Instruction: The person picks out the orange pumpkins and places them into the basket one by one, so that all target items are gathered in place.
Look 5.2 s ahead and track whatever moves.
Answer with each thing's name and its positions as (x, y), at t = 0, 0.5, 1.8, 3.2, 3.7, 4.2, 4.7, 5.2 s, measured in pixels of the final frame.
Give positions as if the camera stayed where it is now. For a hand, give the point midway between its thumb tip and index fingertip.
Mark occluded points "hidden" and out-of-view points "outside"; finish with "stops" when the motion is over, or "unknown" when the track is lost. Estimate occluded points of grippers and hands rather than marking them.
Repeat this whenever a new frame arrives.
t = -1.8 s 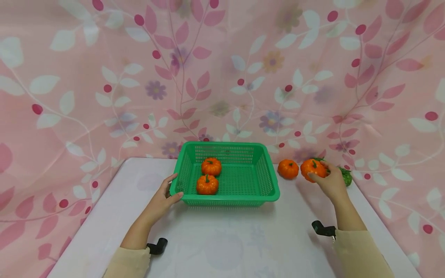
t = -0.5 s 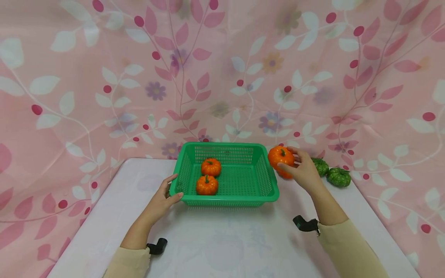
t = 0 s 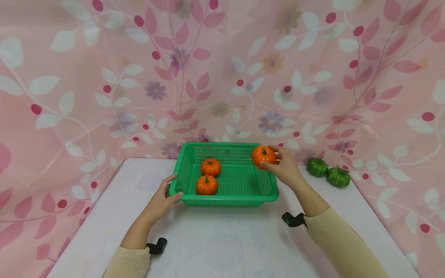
orange pumpkin: (264, 157) (246, 160) (234, 168) stops
right hand: (265, 154) (246, 157) (233, 164) (234, 167) (234, 167) (234, 163) (235, 165) (242, 164)

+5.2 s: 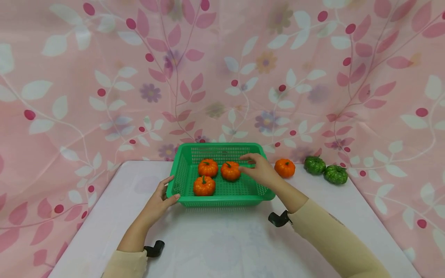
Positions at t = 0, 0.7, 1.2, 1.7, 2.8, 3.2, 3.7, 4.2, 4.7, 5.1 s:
right hand: (238, 164) (254, 163) (272, 161) (287, 160) (288, 162) (288, 163) stops

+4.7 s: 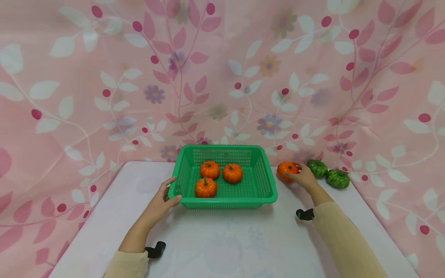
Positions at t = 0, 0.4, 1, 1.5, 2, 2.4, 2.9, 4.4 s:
orange pumpkin: (287, 172) (291, 173) (293, 171) (293, 169) (290, 166) (287, 165) (279, 166) (245, 177)
right hand: (289, 168) (291, 169) (294, 168) (294, 166) (292, 163) (288, 161) (279, 161) (243, 173)

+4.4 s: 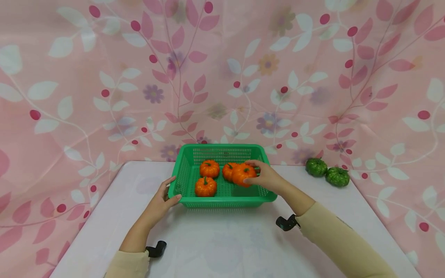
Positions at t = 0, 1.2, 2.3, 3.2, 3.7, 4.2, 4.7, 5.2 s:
orange pumpkin: (244, 175) (239, 184) stops
right hand: (243, 172) (237, 180) (238, 180) (237, 181) (237, 180) (238, 178) (242, 174) (254, 174)

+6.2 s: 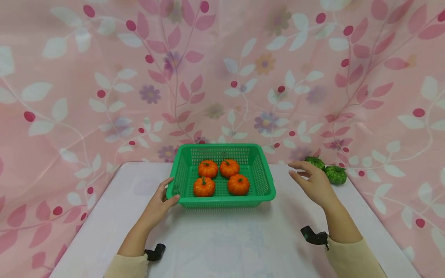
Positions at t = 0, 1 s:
left hand: (173, 187) (164, 191)
right hand: (288, 170) (323, 178)

